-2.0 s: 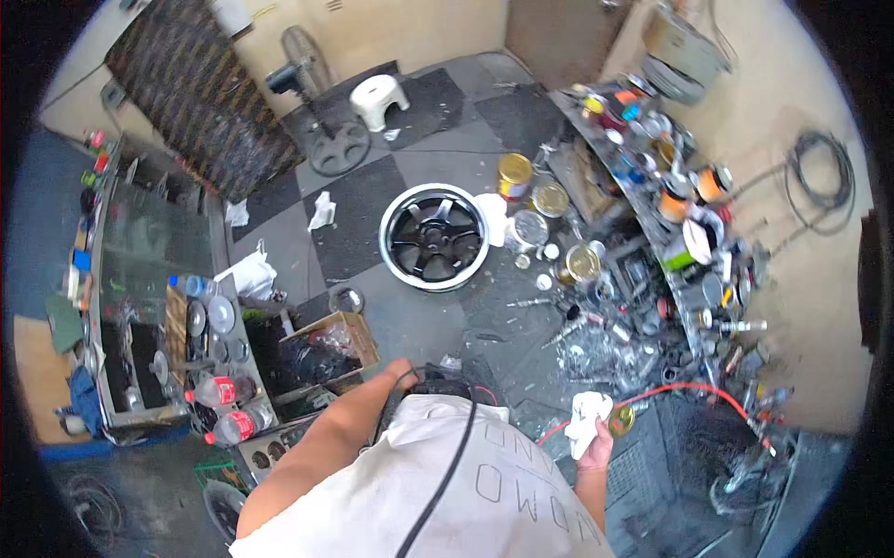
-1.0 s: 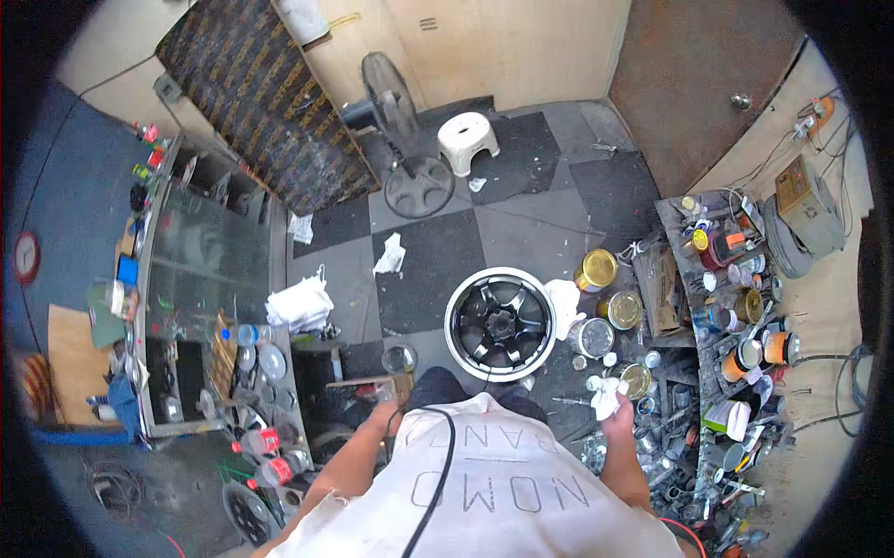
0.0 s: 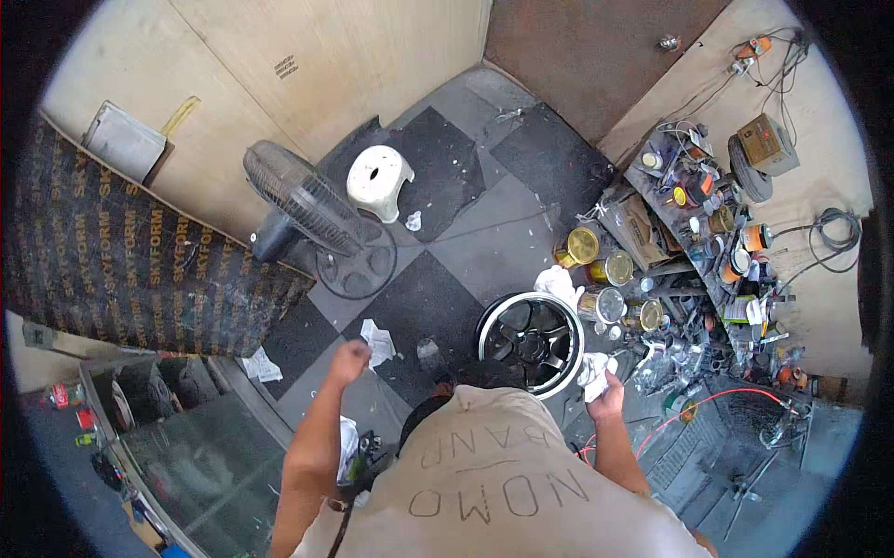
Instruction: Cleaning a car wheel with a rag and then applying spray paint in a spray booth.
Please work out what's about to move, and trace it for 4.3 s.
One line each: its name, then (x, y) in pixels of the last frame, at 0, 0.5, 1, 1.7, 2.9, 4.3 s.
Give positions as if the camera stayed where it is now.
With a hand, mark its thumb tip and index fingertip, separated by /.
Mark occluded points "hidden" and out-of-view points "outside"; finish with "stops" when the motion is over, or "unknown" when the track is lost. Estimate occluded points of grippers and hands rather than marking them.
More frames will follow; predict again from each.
white cleaning rag: (595, 374) (568, 326) (581, 227) (489, 270) (438, 231) (445, 265)
white plastic stool: (379, 181) (379, 181) (379, 181) (379, 181) (379, 181) (455, 166)
left hand: (367, 354)/(366, 355) (454, 278)/(458, 276) (486, 192)/(491, 190) (469, 147)/(465, 161) (543, 188)/(537, 188) (445, 156)/(452, 184)
right hand: (607, 369)/(599, 359) (580, 323)/(574, 313) (591, 224)/(589, 215) (494, 282)/(503, 279) (434, 241)/(435, 251) (434, 280)/(448, 282)

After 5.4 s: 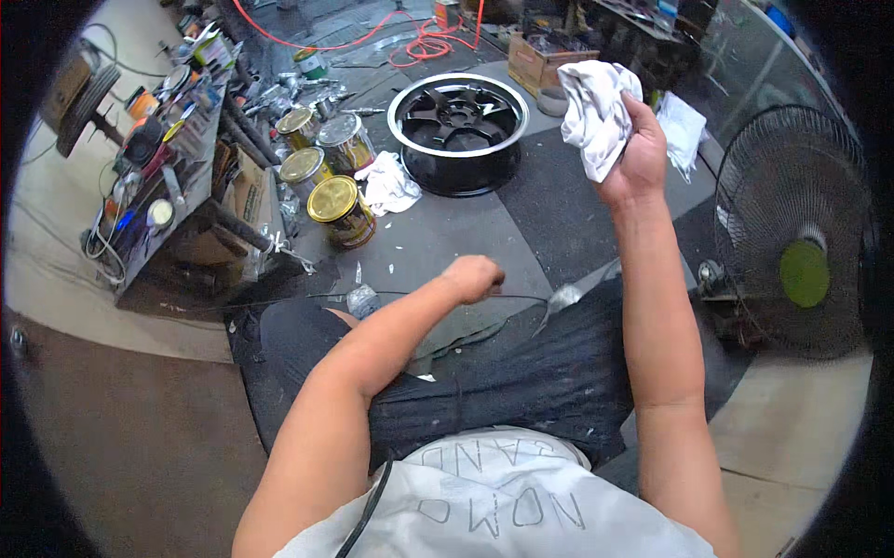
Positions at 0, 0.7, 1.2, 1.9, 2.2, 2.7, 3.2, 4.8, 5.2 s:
white cleaning rag: (596, 114) (599, 121) (608, 127) (537, 193) (448, 265) (402, 245) (404, 260) (581, 250) (580, 241)
black alloy wheel with silver lip: (458, 126) (472, 114) (465, 125) (485, 214) stops
left hand: (494, 290)/(493, 286) (462, 182)/(459, 169) (460, 164)/(456, 167) (495, 260)/(473, 246) (447, 154)/(444, 143) (474, 304)/(478, 302) (451, 286)/(460, 287) (462, 259)/(482, 239) (452, 232)/(467, 210)
right hand: (627, 97)/(599, 75) (624, 105)/(603, 93) (627, 111)/(607, 102) (530, 184)/(530, 172) (456, 274)/(447, 256) (414, 240)/(417, 240) (410, 254)/(415, 254) (579, 239)/(585, 232) (587, 247)/(578, 242)

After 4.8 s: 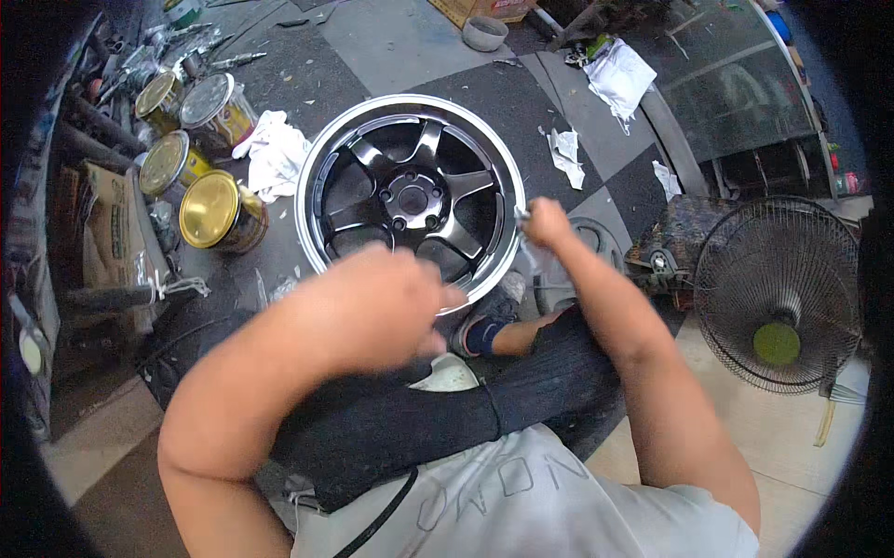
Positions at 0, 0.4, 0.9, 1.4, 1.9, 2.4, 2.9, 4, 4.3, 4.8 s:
white cleaning rag: (525, 230) (525, 220) (498, 289) (342, 282) (344, 305) (411, 331) hidden (491, 260) (505, 304) (509, 241)
left hand: (429, 351)/(446, 305) (402, 299)/(414, 249) (410, 294)/(416, 238) (377, 274)/(383, 215) (349, 218)/(339, 172) (260, 205)/(260, 192) (275, 139)/(261, 124) (366, 115)/(353, 106) (410, 156)/(391, 141) (388, 187)/(370, 173)
right hand: (524, 219)/(531, 208) (534, 227)/(521, 220) (510, 289)/(503, 285) (331, 287)/(328, 284) (364, 304)/(354, 298) (423, 330)/(414, 322) (321, 134)/(327, 131) (507, 244)/(518, 245) (505, 295)/(488, 288) (526, 247)/(513, 239)

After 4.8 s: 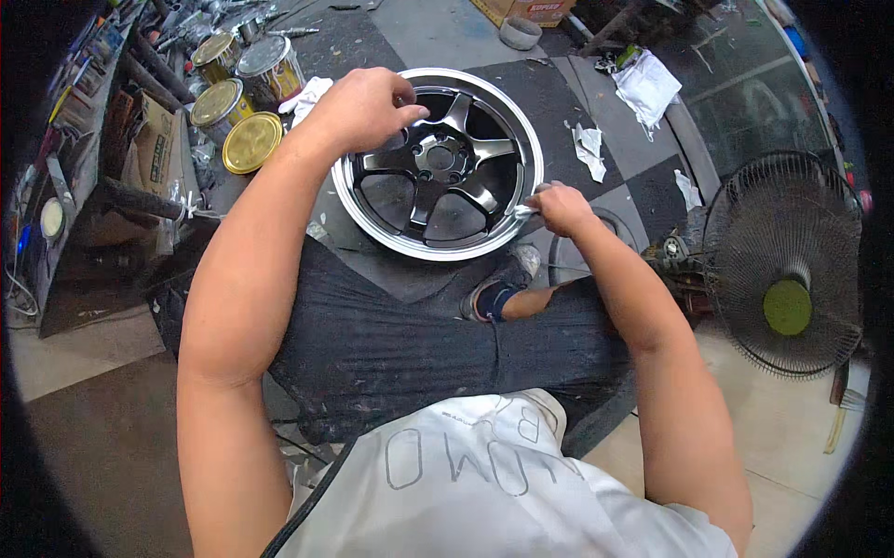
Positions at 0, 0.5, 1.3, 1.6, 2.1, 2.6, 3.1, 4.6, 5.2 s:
white cleaning rag: (527, 208) (387, 253) (490, 275) (368, 250) (441, 88) (541, 212) (516, 203) (432, 173) (443, 123)
left hand: (419, 112)/(406, 105) (438, 87)/(424, 72) (358, 93)/(349, 86) (355, 61)/(351, 55) (338, 58)/(333, 42) (377, 43)/(369, 39) (464, 164)/(466, 135) (452, 132)/(446, 121) (453, 87)/(455, 69)
right hand: (542, 215)/(530, 206) (410, 261)/(404, 255) (489, 264)/(488, 258) (380, 243)/(384, 240) (424, 83)/(437, 75) (532, 199)/(548, 206) (533, 201)/(499, 170) (473, 175)/(464, 167) (512, 127)/(467, 137)

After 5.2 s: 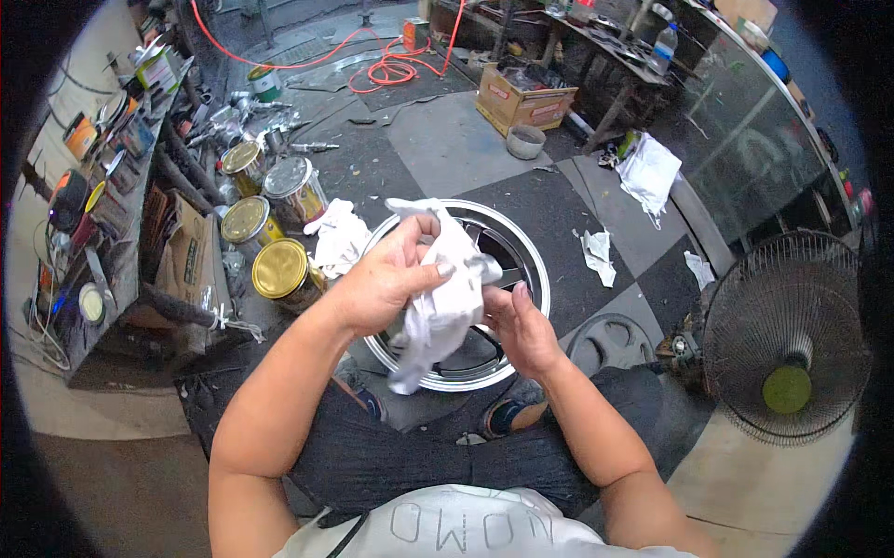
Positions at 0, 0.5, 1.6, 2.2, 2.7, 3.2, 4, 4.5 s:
white cleaning rag: (443, 290) (474, 275) (449, 326) (469, 307) (473, 282) (471, 321) (446, 329) (536, 344)
left hand: (447, 264)/(451, 237) (437, 252)/(435, 216) (417, 241)/(437, 251) (387, 200)/(407, 219) (375, 193)/(380, 173) (459, 261)/(475, 267) (451, 257)/(466, 238) (487, 298)/(500, 290)
right hand: (506, 286)/(468, 294) (553, 265)/(555, 234) (514, 303)/(500, 270) (531, 299)/(502, 297) (557, 307)/(529, 298) (507, 298)/(506, 286) (473, 332)/(461, 311) (624, 265)/(593, 275)

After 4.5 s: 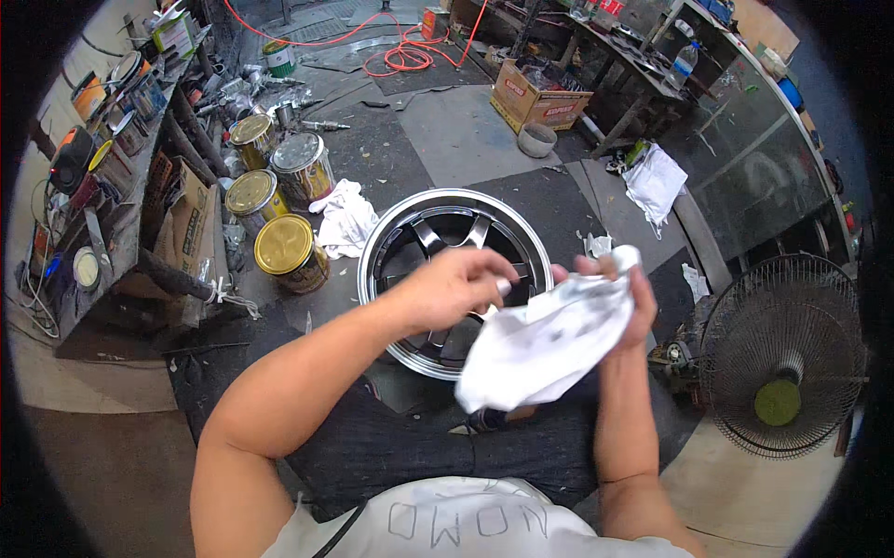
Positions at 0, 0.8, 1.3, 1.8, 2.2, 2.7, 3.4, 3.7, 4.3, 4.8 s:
white cleaning rag: (548, 338) (562, 317) (553, 312) (549, 285) (569, 323) (581, 344) (559, 302) (511, 346) (502, 353) (442, 347)
black alloy wheel with silver lip: (455, 283) (453, 287) (454, 286) (458, 223) (470, 238) (490, 243) (470, 227) (469, 222) (457, 226) (457, 225)
left hand: (503, 289)/(515, 282) (362, 226)/(351, 237) (371, 224)/(366, 246) (376, 140)/(364, 157) (437, 190)/(430, 178) (484, 193)/(478, 179) (451, 129)/(437, 144) (463, 128)/(446, 140) (432, 126)/(418, 140) (417, 128)/(405, 140)
right hand: (638, 268)/(609, 275) (548, 287)/(546, 283) (533, 278)/(532, 274) (540, 254)/(536, 246) (564, 290)/(560, 280) (571, 323)/(560, 299) (535, 308)/(526, 289) (518, 327)/(509, 303) (490, 349)/(489, 307) (445, 357)/(448, 316)

